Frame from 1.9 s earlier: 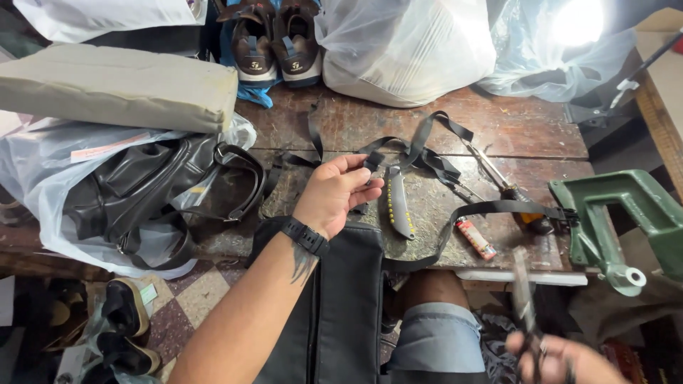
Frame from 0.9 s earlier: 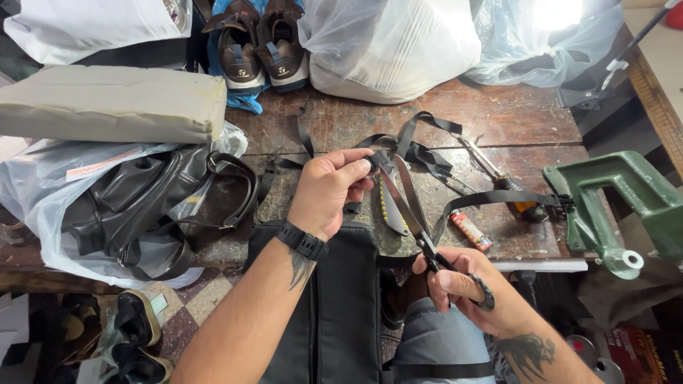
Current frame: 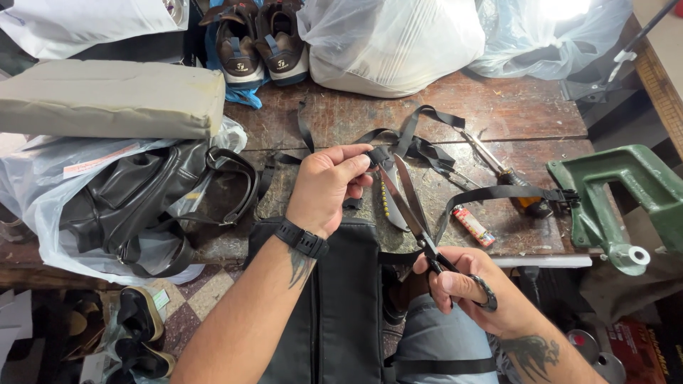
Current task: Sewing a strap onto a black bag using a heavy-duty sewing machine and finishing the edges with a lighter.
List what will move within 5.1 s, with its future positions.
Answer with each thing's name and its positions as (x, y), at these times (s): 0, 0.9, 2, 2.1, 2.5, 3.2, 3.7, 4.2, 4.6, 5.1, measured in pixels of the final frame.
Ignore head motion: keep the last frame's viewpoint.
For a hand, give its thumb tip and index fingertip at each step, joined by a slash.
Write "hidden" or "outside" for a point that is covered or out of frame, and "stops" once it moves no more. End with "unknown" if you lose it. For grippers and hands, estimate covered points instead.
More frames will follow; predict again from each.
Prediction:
large metal scissors: (426, 243) (444, 165) (438, 124) stops
black plastic buckle: (375, 157) (338, 135) (286, 179) (274, 220) (335, 261) (318, 267) (309, 282) (333, 289) (307, 265) (116, 176)
loose black webbing piece: (409, 126) (402, 134) (375, 136) stops
black strap with clip: (480, 194) (480, 194) (480, 194) (480, 194) (478, 193) (397, 254) (358, 284) (370, 291) (381, 265) (323, 225)
left hand: (366, 159)/(374, 151) (338, 140)/(342, 126) (288, 186)/(285, 167) (276, 228)/(277, 201) (332, 266)/(322, 247) (317, 286)/(315, 247) (307, 294)/(309, 259) (331, 304)/(332, 264) (301, 276)/(303, 237) (102, 178)/(93, 117)
right hand: (438, 277)/(414, 271) (425, 204)/(448, 180) (408, 165)/(410, 131) (478, 181)/(483, 164) (544, 180)/(552, 181) (415, 236)/(404, 232) (361, 295)/(356, 270) (360, 308)/(385, 229) (375, 277)/(377, 211) (414, 263)/(398, 201)

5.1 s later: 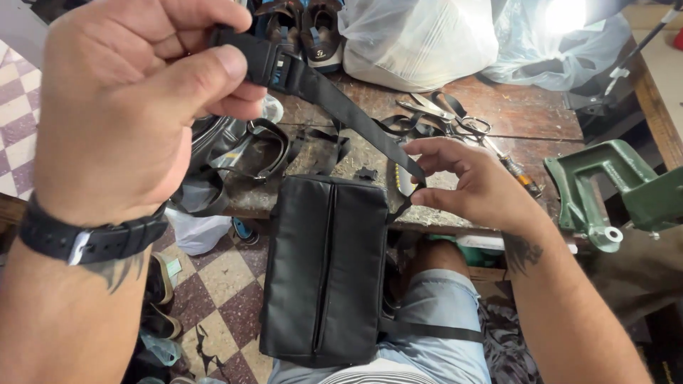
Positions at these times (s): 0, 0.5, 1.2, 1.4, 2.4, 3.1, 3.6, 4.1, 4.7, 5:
black zippered bag: (326, 269) (326, 269) (326, 269) (326, 269) (330, 272) (327, 249) (317, 284) stops
black plastic buckle: (248, 58) (270, 190) (298, 223) (303, 219) (239, 188) outside (260, 286) (228, 257) (201, 243) (230, 249)
black strap with clip: (357, 119) (354, 206) (356, 222) (364, 216) (477, 197) stops
plain black bag strap: hidden hidden hidden hidden (260, 202) (61, 204) (266, 253) (272, 234) (252, 272) (263, 268)
left hand: (241, 56)/(246, 18) (261, 199)/(269, 169) (303, 235)/(304, 214) (302, 226)/(303, 211) (234, 195)/(244, 189) outside (278, 299)/(290, 263) (227, 275)/(242, 246) (187, 246)/(197, 227) (209, 236)/(220, 210)
right hand: (415, 199)/(407, 150) (327, 232)/(332, 173) (322, 235)/(320, 207) (335, 231)/(335, 200) (315, 237)/(310, 192) (323, 234)/(316, 189) (294, 242)/(263, 232) (310, 205)/(293, 204) (259, 250)/(257, 252) (261, 247)/(263, 250)

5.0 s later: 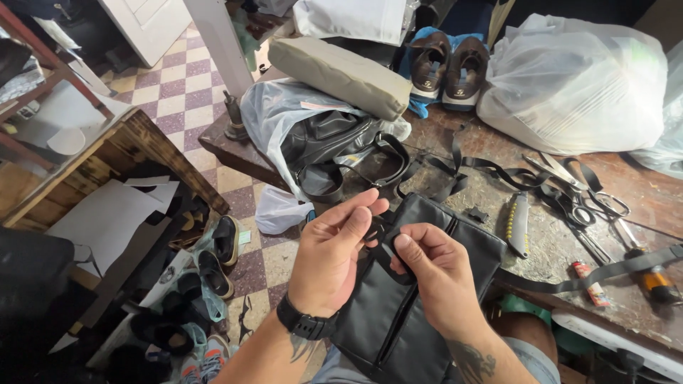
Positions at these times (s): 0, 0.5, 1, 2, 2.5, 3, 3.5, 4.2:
black plastic buckle: (375, 228) (387, 229) (394, 236) (400, 242) (404, 245) (406, 241) (407, 239) (413, 235)
plain black bag strap: (393, 256) (401, 249) (403, 253) (407, 255) (411, 260) (413, 244) (410, 241) (420, 230)
left hand: (366, 211)/(375, 193) (376, 215)/(380, 199) (386, 217)/(391, 203) (404, 223)/(401, 210) (406, 226)/(405, 215) (406, 223)/(402, 211) (412, 216)/(410, 210) (407, 223)/(419, 215)
right hand: (399, 236)/(396, 241) (406, 235)/(401, 240) (405, 239)/(399, 241) (410, 243)/(407, 248) (409, 241)/(407, 242) (416, 239)/(417, 231) (420, 235)/(423, 232) (431, 230)/(430, 232)

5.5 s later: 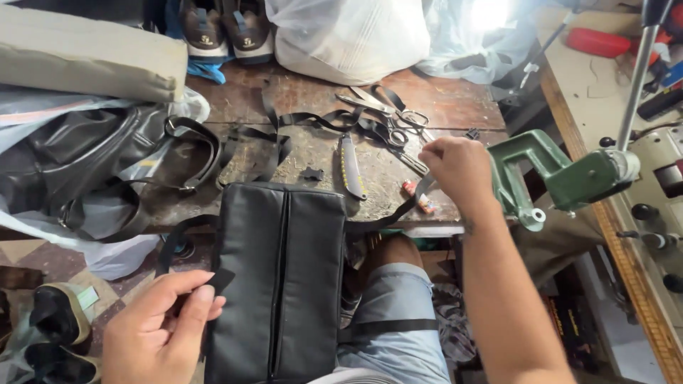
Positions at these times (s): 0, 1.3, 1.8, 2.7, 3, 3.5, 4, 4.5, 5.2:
red lighter: (417, 197) (314, 286) (307, 286) (302, 289) (308, 288) (318, 292) (325, 287) (331, 282) (328, 288)
plain black bag strap: (219, 281) (281, 260) (282, 264) (281, 268) (281, 267) (298, 264) (295, 259) (312, 264) (312, 264)
left hand: (205, 288)/(213, 277) (272, 257)/(282, 257) (273, 261)/(282, 263) (270, 263)/(279, 265) (271, 263)/(279, 266) (286, 259)/(295, 262) (283, 258)/(292, 260) (298, 258)/(306, 262) (297, 258)/(305, 263)
right hand: (424, 151)/(422, 151) (315, 261)/(297, 295) (314, 264)/(298, 301) (308, 266)/(297, 303) (315, 256)/(300, 302) (329, 264)/(309, 302) (418, 257)/(397, 243) (337, 262)/(322, 296) (335, 264)/(320, 294)

